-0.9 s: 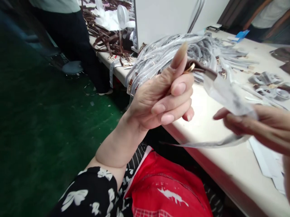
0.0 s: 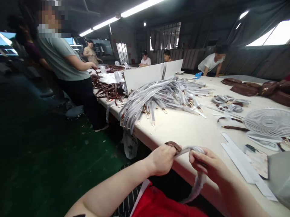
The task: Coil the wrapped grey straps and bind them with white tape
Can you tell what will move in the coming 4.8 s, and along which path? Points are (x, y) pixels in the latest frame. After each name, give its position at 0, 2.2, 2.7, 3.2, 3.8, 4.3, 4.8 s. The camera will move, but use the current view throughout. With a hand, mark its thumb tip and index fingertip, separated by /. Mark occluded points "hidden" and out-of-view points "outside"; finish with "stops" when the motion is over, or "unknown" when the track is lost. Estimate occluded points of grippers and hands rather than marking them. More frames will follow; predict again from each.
grey wrapped strap with gold clasps: (190, 149) hidden hidden (175, 145) (186, 177) (183, 148) (187, 187)

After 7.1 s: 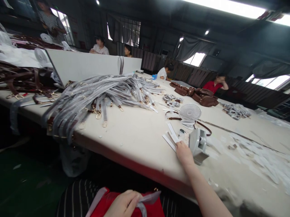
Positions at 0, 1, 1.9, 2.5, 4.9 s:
grey wrapped strap with gold clasps: hidden outside outside outside (146, 179)
white paper strip: (173, 133) (146, 196) (142, 197) (144, 193) (145, 188)
right hand: (177, 144)/(175, 145) (143, 211)/outside (139, 191)/(144, 200) (142, 196)/(145, 203) (198, 164)/(197, 167)

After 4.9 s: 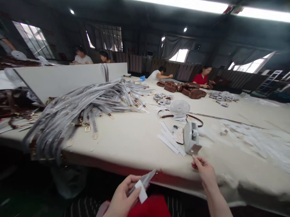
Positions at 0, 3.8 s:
grey wrapped strap with gold clasps: (142, 182) (207, 116)
right hand: (192, 156)/(192, 159) (209, 121)/(206, 125)

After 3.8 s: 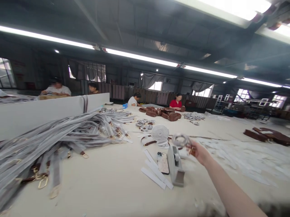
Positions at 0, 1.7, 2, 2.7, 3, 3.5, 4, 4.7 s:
grey wrapped strap with gold clasps: hidden (6, 186) (33, 197) outside outside outside outside outside

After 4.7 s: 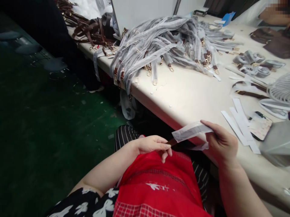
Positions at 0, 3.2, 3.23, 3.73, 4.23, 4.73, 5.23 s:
grey wrapped strap with gold clasps: (190, 131) (178, 139) (180, 139) (160, 132) (167, 131) (168, 138) (161, 126)
left hand: (172, 148)/(172, 156) (176, 149)/(173, 141) (176, 147)/(173, 145) (155, 118)/(161, 138) (170, 140)/(163, 128) (171, 146)/(161, 142) (135, 115)/(146, 138)
right hand: (207, 129)/(201, 122) (197, 144)/(187, 153) (196, 139)/(189, 146) (163, 144)/(159, 142) (185, 152)/(184, 154) (188, 146)/(184, 145) (196, 169)/(187, 162)

